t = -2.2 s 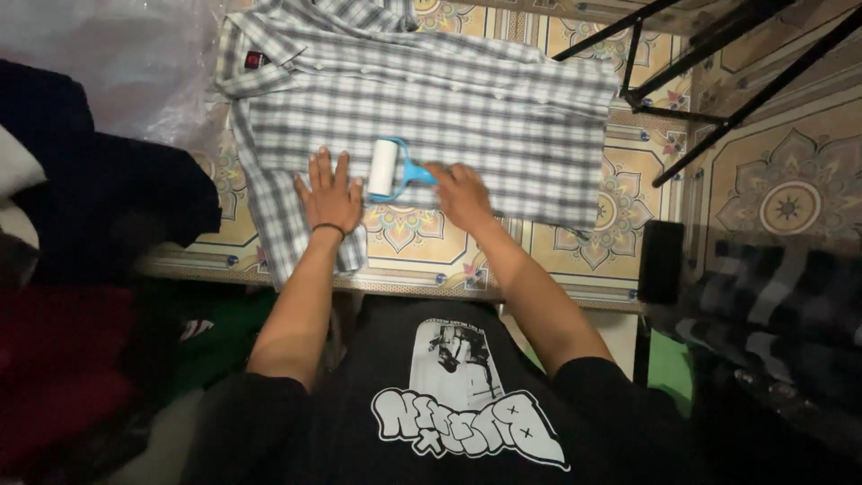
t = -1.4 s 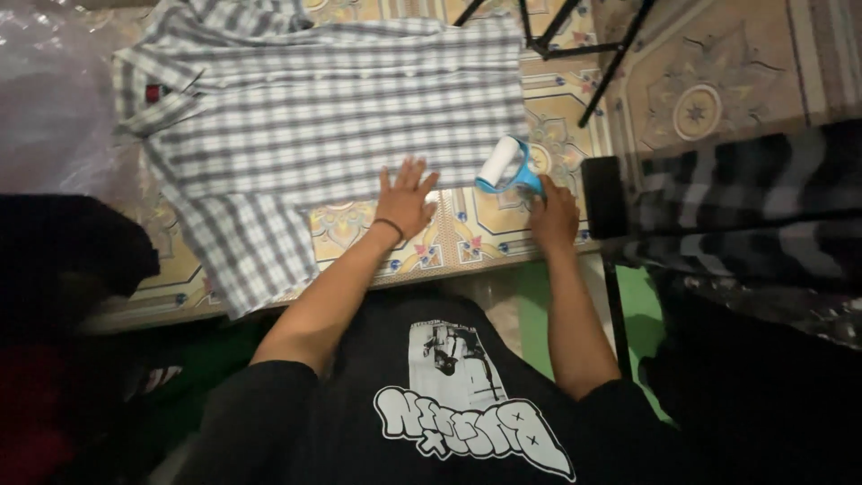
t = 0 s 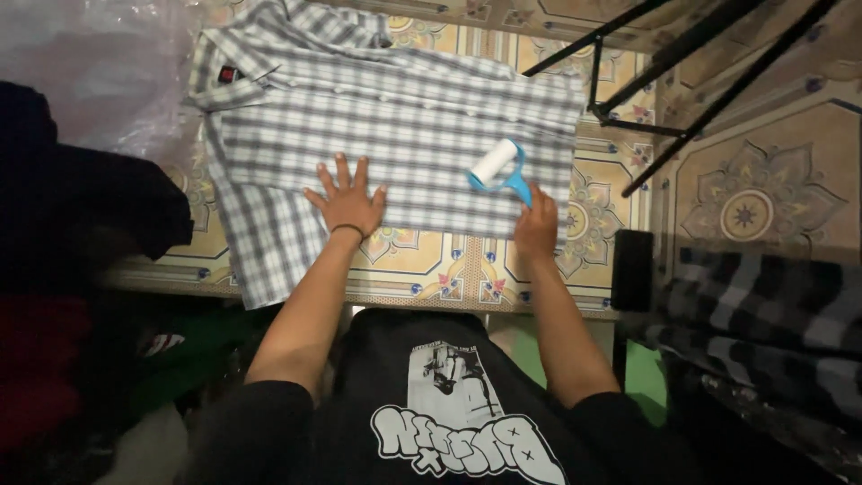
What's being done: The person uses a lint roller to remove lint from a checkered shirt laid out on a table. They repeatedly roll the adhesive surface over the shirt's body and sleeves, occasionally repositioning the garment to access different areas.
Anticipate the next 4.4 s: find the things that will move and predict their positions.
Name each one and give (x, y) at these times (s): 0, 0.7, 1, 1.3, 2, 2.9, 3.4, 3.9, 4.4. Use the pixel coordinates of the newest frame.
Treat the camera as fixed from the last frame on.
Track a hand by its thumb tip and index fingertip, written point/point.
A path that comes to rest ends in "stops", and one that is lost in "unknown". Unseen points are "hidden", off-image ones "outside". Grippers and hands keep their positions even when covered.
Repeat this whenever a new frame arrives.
blue lint roller: (501, 171) (415, 135) (449, 165) (518, 193) (493, 166) (446, 98) (451, 95) (349, 181) (293, 192)
white and grey checkered shirt: (384, 141) (384, 141) (384, 141) (384, 141) (384, 141) (383, 124) (395, 120) stops
left hand: (382, 190)/(362, 162) (376, 191)/(347, 164) (403, 204)/(391, 170) (463, 221)/(462, 188) (397, 199)/(394, 177) (372, 158)/(352, 134) (375, 178)/(353, 154) (291, 223)/(270, 204) (278, 234)/(252, 208)
right hand: (526, 204)/(531, 183) (454, 169)/(450, 141) (481, 200)/(481, 175) (533, 236)/(541, 211) (512, 203)/(519, 181) (478, 133)/(486, 113) (485, 127)/(489, 113) (409, 189)/(397, 168) (354, 182)/(339, 167)

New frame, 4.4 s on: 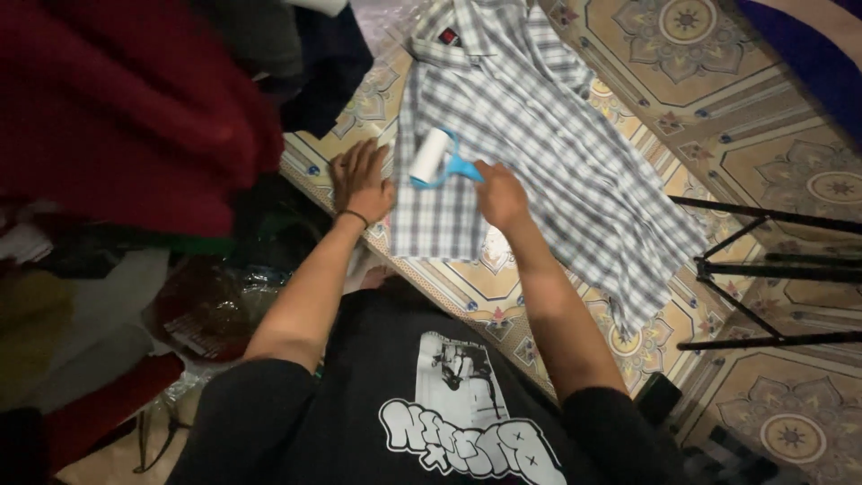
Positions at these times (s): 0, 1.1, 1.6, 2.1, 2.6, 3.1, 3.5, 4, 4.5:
blue lint roller: (440, 160) (474, 219) (427, 229) (508, 257) (626, 295) (696, 315) stops
left hand: (387, 180)/(388, 146) (390, 180)/(397, 161) (398, 182)/(396, 159) (433, 204)/(437, 171) (519, 246)/(530, 218) (505, 219)/(506, 186) (469, 182)/(460, 153) (503, 167)/(496, 146) (542, 94)/(571, 71)
right hand: (478, 183)/(474, 163) (514, 237)/(502, 222) (467, 243)/(455, 221) (539, 287)/(533, 263) (616, 334)/(631, 322) (649, 335)/(688, 339) (575, 257)/(607, 244) (558, 244)/(572, 239) (616, 185)/(636, 170)

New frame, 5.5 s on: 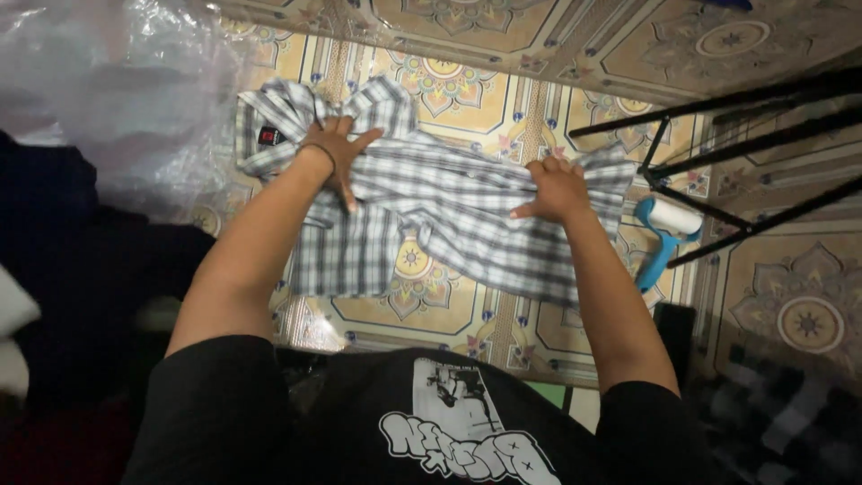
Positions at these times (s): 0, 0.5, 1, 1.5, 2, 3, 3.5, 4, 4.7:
white and grey checkered shirt: (444, 202) (430, 230) (444, 157) (460, 114) (441, 173) (441, 226) (436, 234) (431, 250) (425, 278)
left hand: (349, 206)/(379, 129) (340, 201)/(339, 183) (329, 118)/(339, 91) (326, 141)/(327, 122) (328, 275)/(331, 263) (347, 269)/(332, 246) (347, 291)/(325, 259) (357, 249)/(336, 221) (349, 299)/(323, 274)
right hand: (512, 217)/(528, 172) (514, 243)/(532, 228) (572, 175)/(594, 153) (563, 200)/(571, 174) (549, 277)/(548, 270) (537, 297)/(561, 275) (520, 309)/(544, 284) (527, 267)/(554, 249) (524, 318)/(546, 296)

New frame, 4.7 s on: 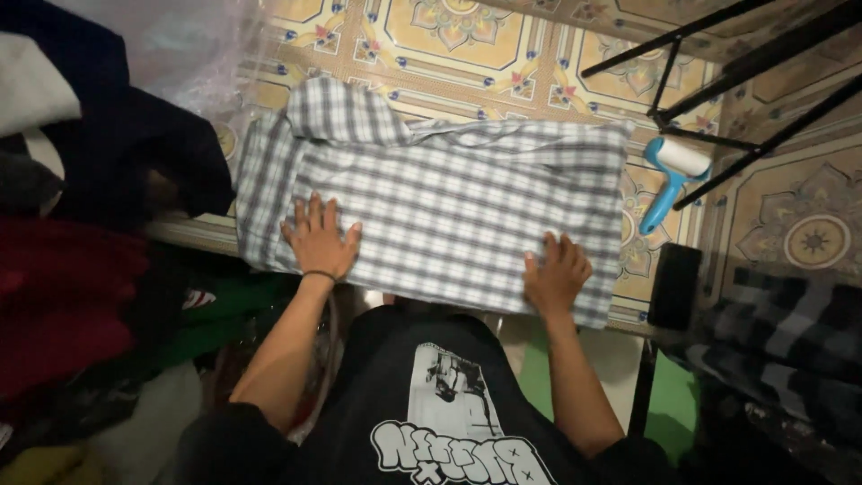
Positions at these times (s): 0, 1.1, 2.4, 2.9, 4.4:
white and grey checkered shirt: (431, 213) (444, 212) (438, 195) (429, 203) (441, 202)
left hand: (356, 226)/(332, 203) (328, 72)/(352, 71) (368, 152)/(346, 123) (391, 163)/(379, 133) (422, 133)/(414, 104)
right hand: (527, 256)/(549, 235) (541, 143)/(533, 133) (519, 195)/(548, 176) (536, 201)/(572, 189) (549, 167)/(581, 143)

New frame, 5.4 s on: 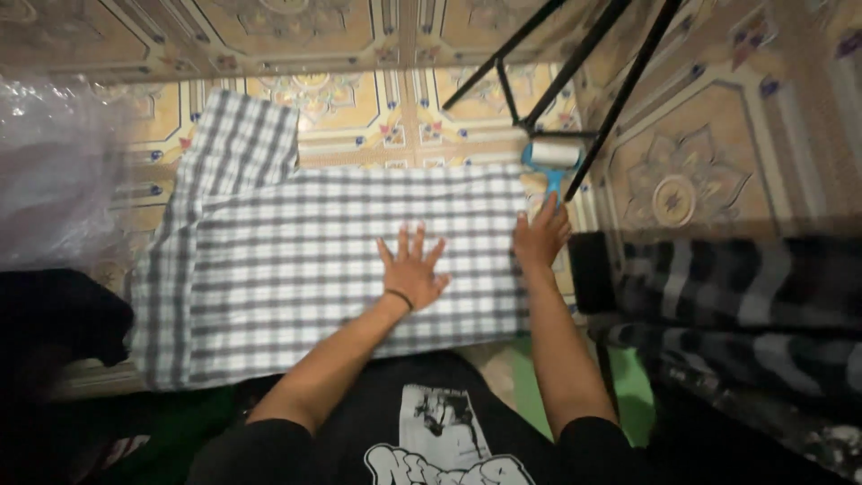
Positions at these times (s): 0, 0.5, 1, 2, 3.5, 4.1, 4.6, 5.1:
blue lint roller: (554, 166) (501, 171) (385, 180) (291, 152) (279, 162) (200, 159) (263, 174) (224, 223)
left hand: (448, 277)/(442, 243) (460, 271)/(451, 235) (299, 239)/(289, 223) (265, 194)/(238, 169) (246, 209)/(212, 194) (227, 244)/(191, 233) (223, 248)/(192, 237) (217, 283)/(194, 278)
right hand: (519, 215)/(556, 192) (493, 217)/(513, 196) (412, 217)/(414, 192) (330, 176)/(334, 156) (326, 178)/(321, 154) (247, 173)/(238, 150) (311, 183)/(303, 168) (278, 223)/(267, 204)

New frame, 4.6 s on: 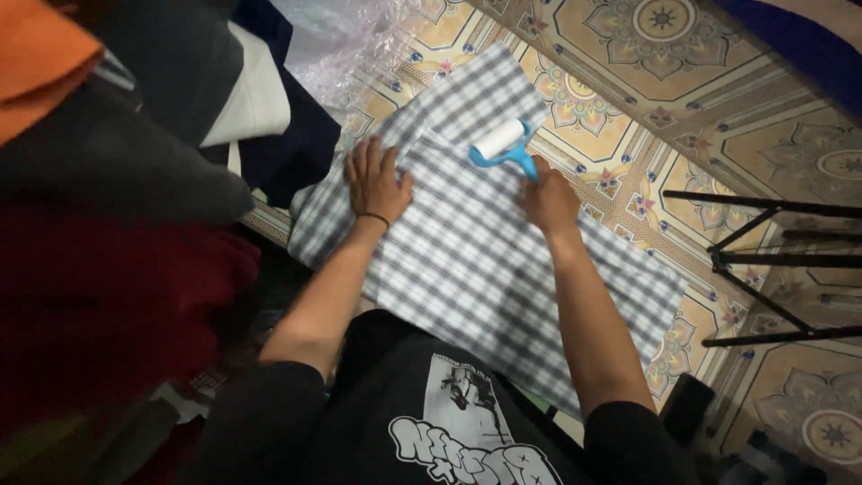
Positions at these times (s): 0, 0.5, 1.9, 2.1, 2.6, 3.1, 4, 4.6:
blue lint roller: (505, 148) (441, 162) (628, 268) (634, 257) (649, 234) (647, 248) (684, 249) (652, 295)
white and grey checkered shirt: (481, 256) (481, 256) (481, 256) (494, 253) (517, 243) stops
left hand: (407, 175)/(394, 149) (385, 201)/(374, 185) (477, 201)/(471, 166) (490, 183)/(478, 153) (513, 156)/(499, 125) (542, 245)/(552, 216) (588, 309)/(591, 275) (577, 303)/(581, 271)
right hand: (528, 182)/(529, 162) (473, 192)/(473, 167) (624, 298)/(641, 302) (630, 283)/(652, 284) (647, 261)/(664, 262) (626, 280)/(646, 274) (665, 280)/(690, 268) (650, 333)/(662, 321)

